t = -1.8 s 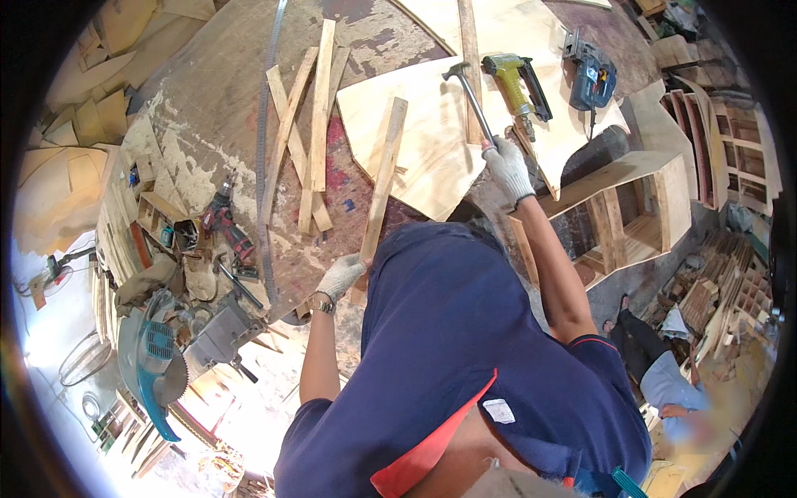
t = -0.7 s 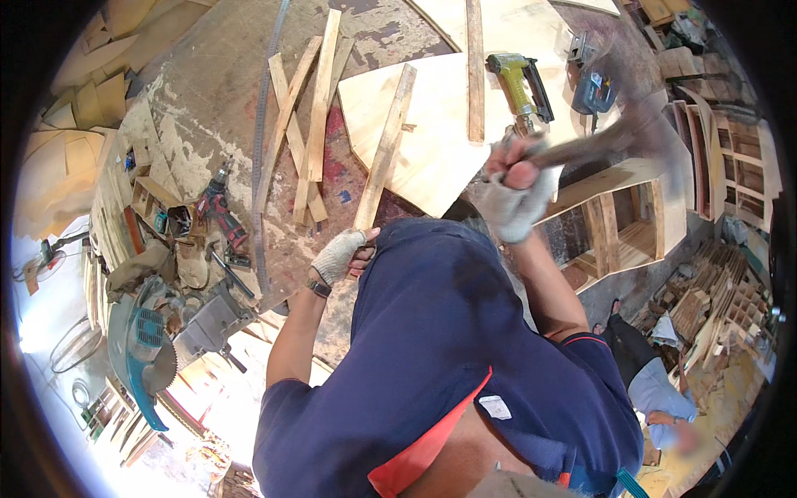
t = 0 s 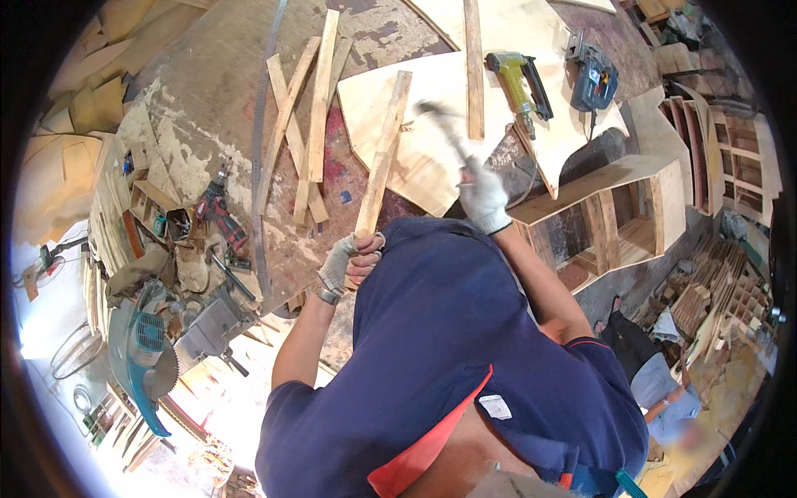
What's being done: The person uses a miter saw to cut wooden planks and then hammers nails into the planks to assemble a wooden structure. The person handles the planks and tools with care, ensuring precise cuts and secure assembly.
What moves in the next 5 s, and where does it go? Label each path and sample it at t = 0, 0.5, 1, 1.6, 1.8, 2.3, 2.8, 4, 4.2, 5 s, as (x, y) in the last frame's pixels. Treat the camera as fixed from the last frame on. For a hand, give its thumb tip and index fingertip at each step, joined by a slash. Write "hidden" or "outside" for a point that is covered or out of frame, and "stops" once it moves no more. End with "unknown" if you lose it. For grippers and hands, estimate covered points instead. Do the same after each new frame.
claw hammer: (455, 141) (484, 85) (460, 142) (483, 164) stops
wooden slat with splinter: (386, 152) (371, 148) (372, 146) (447, 134) (464, 143) (488, 168) (500, 195) (551, 157) (555, 155) (544, 172)
left hand: (370, 235)/(361, 249) (365, 230)/(358, 244) (365, 229)/(357, 243) (387, 242)/(379, 243) (384, 241)/(374, 244) (373, 227)/(374, 218) (386, 229)/(381, 218) (425, 238)/(411, 236) (410, 244)/(402, 242) (433, 217)/(422, 205)
right hand: (457, 167)/(467, 170) (483, 145)/(481, 145) (462, 159)/(459, 177) (462, 126)/(476, 138) (471, 154)/(480, 154) (481, 182)/(497, 166) (505, 183)/(514, 183) (570, 183)/(558, 166) (587, 199)/(553, 207) (571, 177)/(562, 180)

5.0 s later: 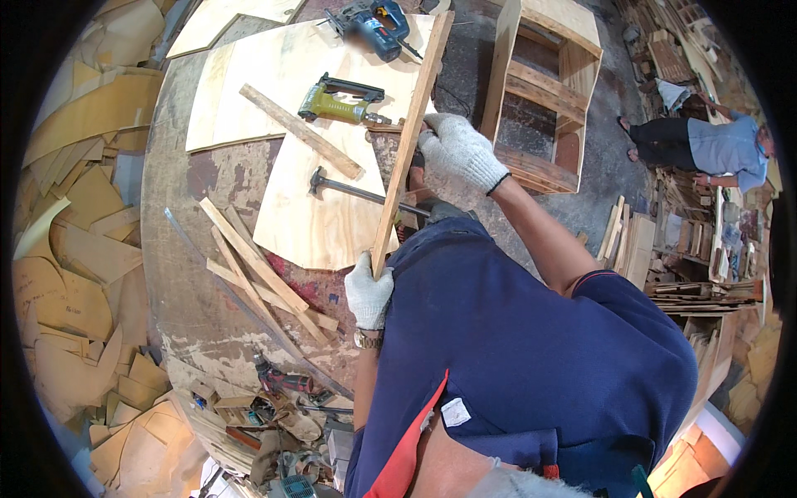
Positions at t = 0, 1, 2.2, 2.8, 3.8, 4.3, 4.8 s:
wooden slat with splinter: (407, 143) (380, 139) (445, 207) (403, 228) (402, 233) (416, 239) (415, 246)
left hand: (385, 258)/(372, 258) (380, 282)/(381, 286) (342, 279)/(332, 286) (300, 288)/(298, 305) (319, 291)/(312, 283) (328, 295)/(322, 290) (338, 302)/(332, 297)
right hand: (416, 127)/(424, 131) (403, 143)/(413, 146) (424, 164)/(417, 175) (475, 95)/(471, 91) (417, 159)/(425, 150) (403, 221)/(427, 215) (409, 241)/(432, 233)

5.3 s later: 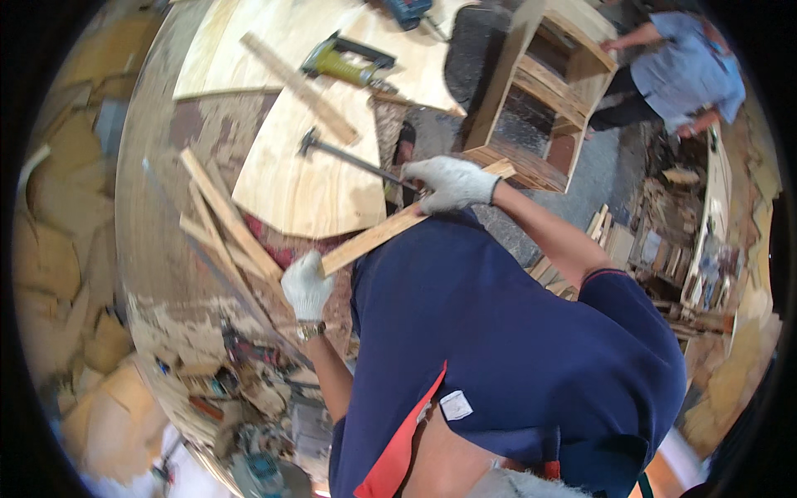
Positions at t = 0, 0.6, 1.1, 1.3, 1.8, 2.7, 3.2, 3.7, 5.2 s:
claw hammer: (359, 163) (359, 163) (359, 163) (359, 163) (359, 163) (359, 163) (359, 163) (359, 163) (332, 169)
wooden slat with splinter: (408, 218) (399, 226) (398, 228) (399, 226) (401, 224) (397, 225) (405, 220) (394, 225) (316, 194)
left hand: (325, 269)/(317, 265) (315, 268)/(312, 261) (313, 266)/(309, 263) (313, 268)/(307, 264) (305, 253)/(301, 250) (306, 253)/(301, 250) (325, 267)/(316, 261) (326, 271)/(317, 263) (346, 270)/(338, 275)
right hand: (419, 207)/(414, 185) (425, 188)/(436, 194) (421, 198)/(441, 196) (413, 188)/(429, 192) (424, 185)/(435, 197) (423, 170)/(431, 187) (452, 142)/(453, 133) (431, 194)/(431, 186) (356, 179)/(368, 176)

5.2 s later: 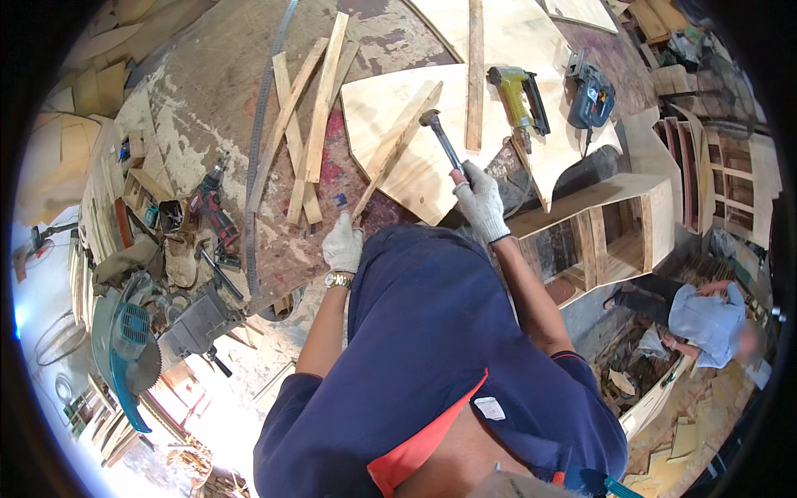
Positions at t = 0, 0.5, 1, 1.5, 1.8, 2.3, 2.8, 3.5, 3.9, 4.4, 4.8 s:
claw hammer: (448, 149) (427, 129) (436, 114) (462, 89) (429, 109) (430, 101) (426, 124) (427, 164) (421, 178) (414, 162) (408, 173)
wooden slat with splinter: (397, 149) (393, 141) (390, 146) (394, 143) (395, 144) (396, 145) (395, 146) (404, 117) (406, 125) (404, 123) (398, 120)
left hand: (359, 224)/(348, 223) (359, 216)/(349, 218) (361, 217)/(351, 217) (362, 217)/(351, 218) (362, 220)/(351, 219) (360, 227)/(352, 220) (362, 223)/(354, 222) (389, 176)/(371, 166) (392, 188)/(354, 180) stops
right hand: (456, 174)/(462, 180) (434, 146)/(438, 156) (442, 133)/(446, 145) (451, 118)/(452, 131) (439, 128)/(444, 138) (439, 135)/(446, 137) (432, 157)/(435, 154) (438, 184)/(448, 194) (436, 193)/(444, 198) (424, 181)/(433, 189) (421, 185)/(432, 192)

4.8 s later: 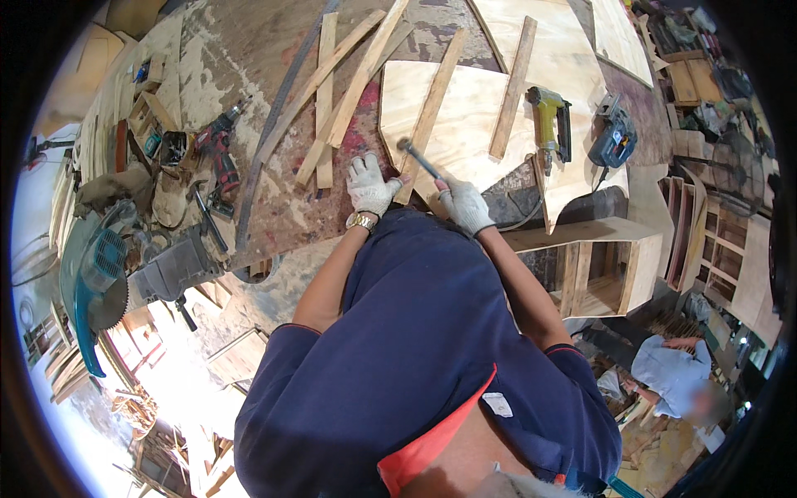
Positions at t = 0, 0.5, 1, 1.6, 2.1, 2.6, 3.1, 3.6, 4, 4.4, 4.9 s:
claw hammer: (427, 167) (437, 159) (458, 135) (437, 148) (433, 165) (515, 145) (448, 145) (450, 184) (503, 203) (520, 213) (512, 201)
wooden slat with splinter: (430, 113) (412, 104) (411, 98) (409, 95) (415, 93) (413, 96) (417, 94) (422, 95) (485, 61) (510, 83) (510, 83)
pale wooden slat: (362, 68) (362, 68) (362, 68) (362, 68) (362, 68) (362, 68) (362, 68) (362, 68) (362, 68) (362, 68) (379, 60)
left hand: (407, 178)/(371, 160) (418, 186)/(394, 191) (401, 176)/(391, 179) (402, 178)/(393, 179) (400, 178)/(390, 180) (401, 181)/(388, 180) (401, 179)/(393, 180) (402, 173)/(388, 181) (464, 147)/(448, 160) (486, 152)/(468, 139) (361, 117)/(348, 101)
right hand: (437, 181)/(445, 191) (445, 179)/(448, 191) (461, 166)/(458, 174) (443, 174)/(448, 173) (445, 181)/(450, 186) (489, 170)/(486, 174) (455, 174)/(457, 178) (460, 201)/(463, 208) (497, 217)/(488, 228) (512, 225)/(498, 240) (504, 215)/(497, 233)

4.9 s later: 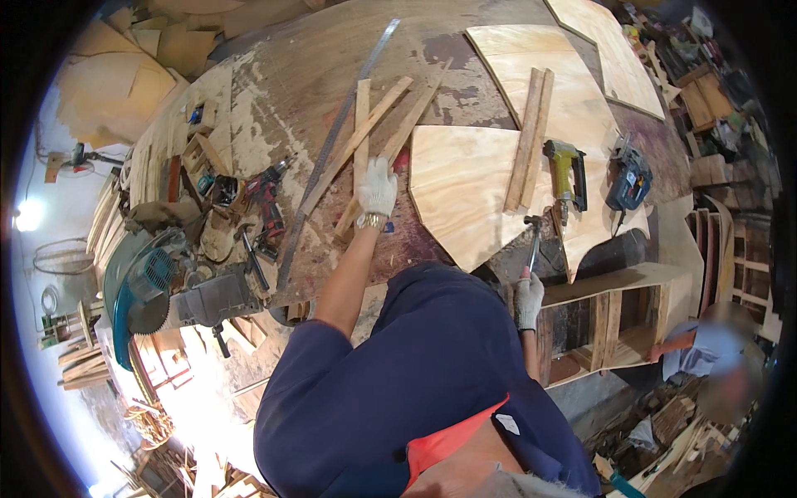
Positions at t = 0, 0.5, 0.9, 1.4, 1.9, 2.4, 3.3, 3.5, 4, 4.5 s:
claw hammer: (533, 253) (509, 247) (501, 169) (482, 185) (472, 189) (464, 207) (483, 216) (503, 213) (508, 232) (493, 262)
pale wooden slat: (408, 124) (449, 181) (445, 186) (443, 192) (470, 160) (471, 158) (460, 177) (472, 165) (495, 157) (458, 140)
left hand: (394, 178)/(382, 163) (412, 243)/(398, 229) (415, 245)/(400, 241) (411, 252)/(395, 245) (442, 218)/(424, 195) (449, 220)/(423, 187) (415, 230)/(411, 227) (432, 224)/(425, 222) (471, 213)/(470, 182) (471, 183)/(460, 151)
right hand: (526, 267)/(520, 285) (506, 263)/(505, 274) (498, 204)/(504, 206) (485, 206)/(489, 218) (477, 209)/(481, 222) (474, 223)/(481, 228) (487, 237)/(487, 250) (498, 234)/(497, 249) (504, 256)/(504, 263) (495, 272)/(500, 279)

